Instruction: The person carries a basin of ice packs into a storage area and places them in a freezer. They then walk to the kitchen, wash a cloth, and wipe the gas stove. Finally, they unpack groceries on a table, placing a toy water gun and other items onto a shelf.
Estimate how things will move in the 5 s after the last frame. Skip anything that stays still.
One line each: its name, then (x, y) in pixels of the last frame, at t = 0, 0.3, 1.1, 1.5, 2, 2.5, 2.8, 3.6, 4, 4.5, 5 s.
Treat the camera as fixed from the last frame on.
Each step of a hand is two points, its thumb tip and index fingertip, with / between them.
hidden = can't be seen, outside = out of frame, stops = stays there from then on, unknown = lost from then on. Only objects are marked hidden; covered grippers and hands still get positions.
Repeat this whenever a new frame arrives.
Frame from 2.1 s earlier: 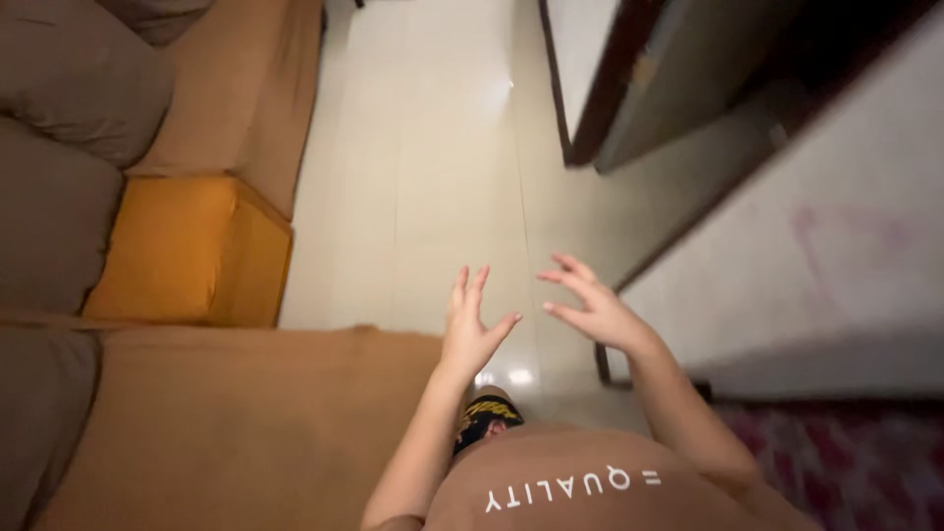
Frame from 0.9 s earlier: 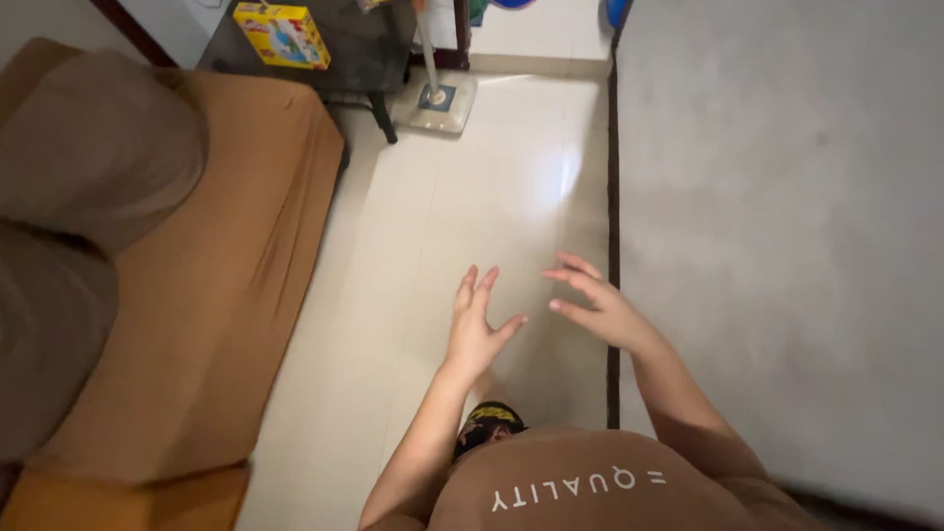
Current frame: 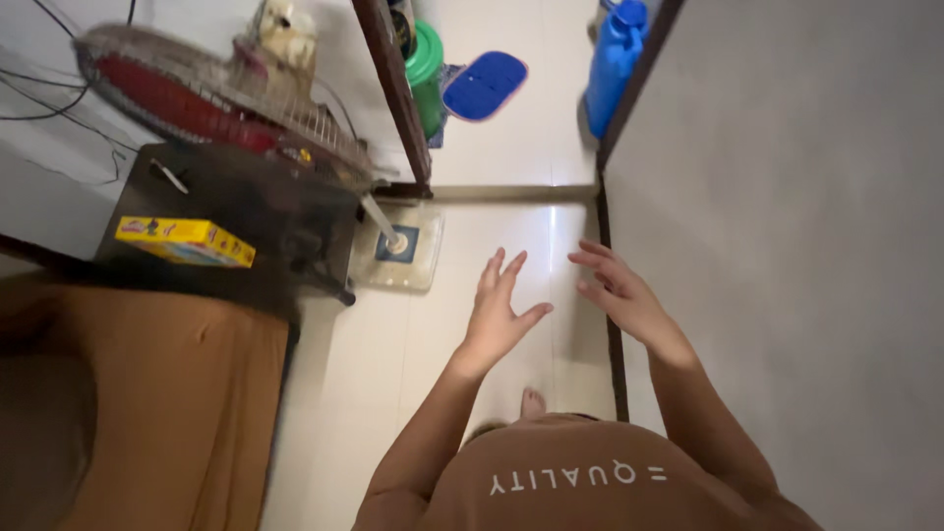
left hand: (550, 309)/(521, 253) (519, 124)/(490, 86) outside outside outside outside outside outside outside outside outside
right hand: (583, 285)/(574, 260) (535, 109)/(526, 94) outside outside outside outside outside outside outside outside outside

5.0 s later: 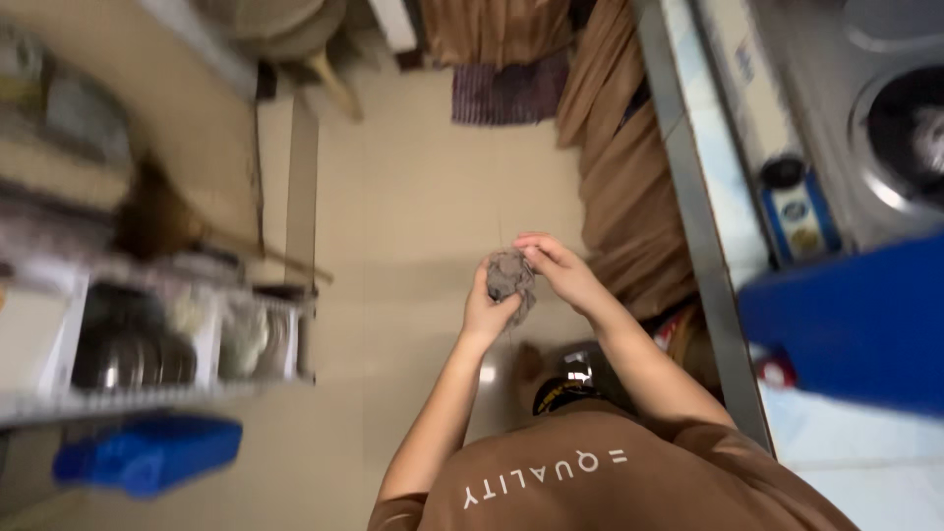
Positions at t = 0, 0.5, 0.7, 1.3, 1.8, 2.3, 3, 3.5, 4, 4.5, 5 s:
gray cleaning cloth: (510, 280) (538, 68) outside outside outside outside outside outside outside outside outside
left hand: (518, 289)/(495, 248) (546, 82)/(538, 42) outside outside outside outside outside outside outside outside outside
right hand: (530, 249)/(515, 247) (608, 48)/(603, 42) outside outside outside outside outside outside outside outside outside

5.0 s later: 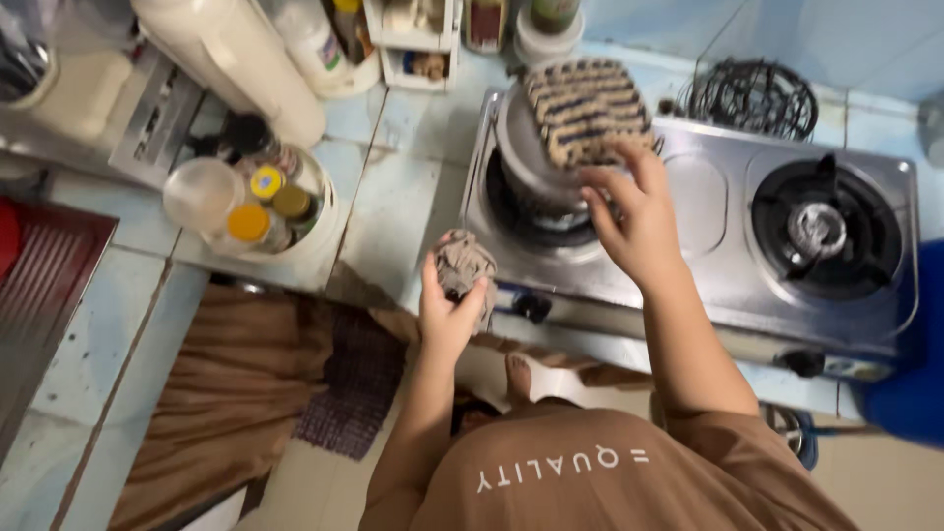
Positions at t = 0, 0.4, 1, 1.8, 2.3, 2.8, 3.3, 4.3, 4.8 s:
gray cleaning cloth: (465, 267) (459, 307) (393, 372) (139, 352) (136, 197) (5, 371) (98, 199) outside outside
left hand: (482, 280)/(452, 240) (472, 321)/(445, 278) (411, 379)/(366, 341) (109, 464)/(77, 452) (23, 429)/(5, 415) outside outside outside outside
right hand: (588, 195)/(589, 178) (523, 320)/(548, 308) (444, 351)/(440, 346) (140, 343)/(137, 327) (130, 220)/(140, 183) (23, 381)/(5, 356) (77, 223)/(84, 195) outside outside

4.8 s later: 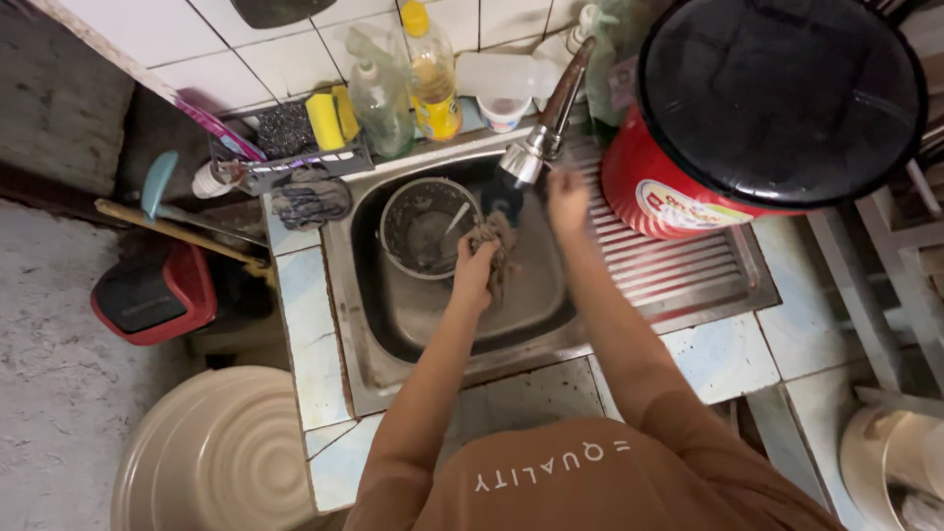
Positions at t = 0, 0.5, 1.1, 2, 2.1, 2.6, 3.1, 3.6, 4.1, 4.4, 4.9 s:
gray cleaning cloth: (494, 248) (510, 252) (506, 246) (515, 238) (517, 241) (516, 251) (528, 238) (530, 228) (527, 233) (517, 264) (520, 245)
chrome faucet: (528, 155) (523, 162) (544, 167) stops
left hand: (495, 242)/(489, 230) (509, 239)/(505, 234) (511, 231)/(512, 228) (507, 210)/(517, 215) (508, 210)/(516, 225) (511, 219)/(522, 234) (523, 249)/(520, 225) (541, 239)/(532, 221) (543, 241)/(526, 227) (501, 235)/(514, 242) (534, 243)/(532, 221)
right hand: (552, 170)/(553, 177) (576, 97)/(578, 107) (569, 142)/(523, 156) (519, 212)/(519, 210) (521, 204)/(521, 206) (514, 210)/(519, 221) (552, 242)/(559, 223) (605, 108)/(581, 111) (579, 163)/(562, 171) (533, 235)/(526, 245) (510, 283)/(505, 264)

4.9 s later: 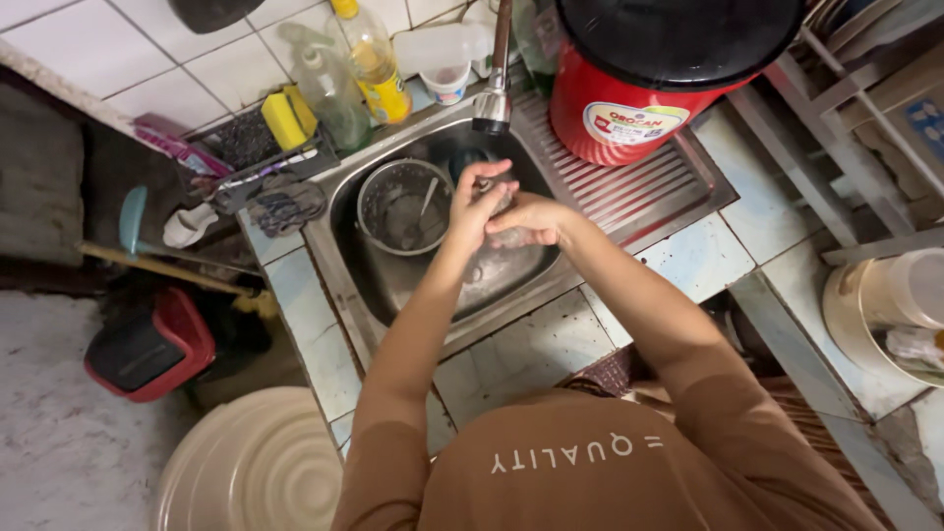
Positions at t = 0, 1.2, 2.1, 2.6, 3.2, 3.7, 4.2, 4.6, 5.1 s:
gray cleaning cloth: (488, 192) (494, 264) hidden hidden outside outside outside hidden hidden
brown fabric curtain: hidden hidden outside outside outside outside outside outside (835, 503)
left hand: (501, 186)/(494, 168) (489, 219)/(491, 216) outside outside outside outside outside outside outside
right hand: (488, 227)/(480, 215) (493, 269)/(496, 264) outside outside outside outside outside outside/(878, 522) (853, 476)/(863, 469)

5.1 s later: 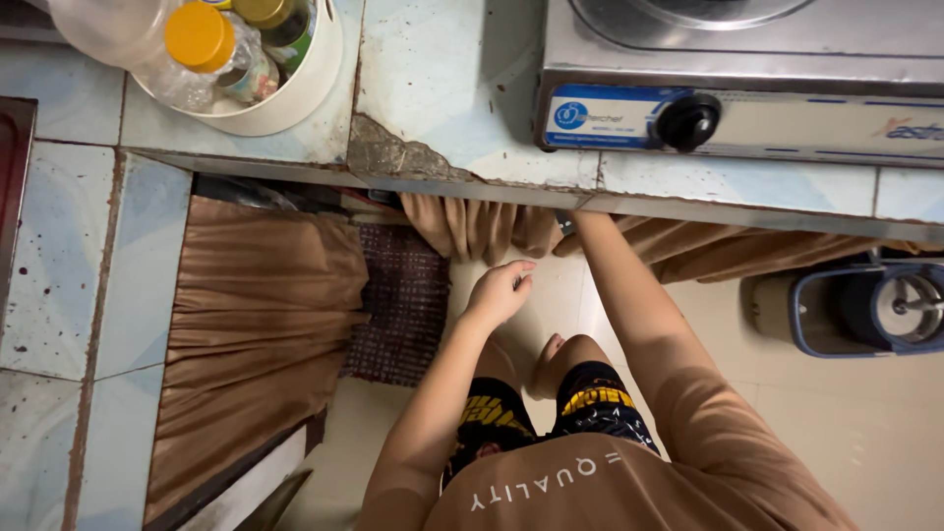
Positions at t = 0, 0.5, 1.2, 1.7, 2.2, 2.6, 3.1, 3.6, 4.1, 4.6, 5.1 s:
gray cleaning cloth: hidden hidden (423, 229) (294, 205) (371, 242) (399, 216) (497, 289) (659, 289) (701, 292) (793, 320) outside
brown fabric curtain: (516, 230) (516, 230) (506, 232) (413, 220) (417, 218) (466, 221) (550, 233) (754, 256) (808, 257) (864, 262) (861, 270)
left hand: (530, 281)/(533, 267) (508, 269)/(508, 255) (395, 184)/(390, 172) (265, 164)/(282, 155) (392, 195)/(392, 186) (381, 163)/(385, 160) (506, 242)/(504, 232) (680, 241)/(639, 220) (738, 246)/(731, 238) (838, 285)/(836, 276) outside
right hand: (550, 174)/(555, 158) (554, 175)/(552, 162) (534, 214)/(546, 189) (485, 215)/(502, 207) (451, 206)/(459, 194) (508, 226)/(508, 218) (621, 244)/(619, 235) (826, 310)/(817, 301) (906, 290)/(903, 282) (909, 234)/(904, 221) outside

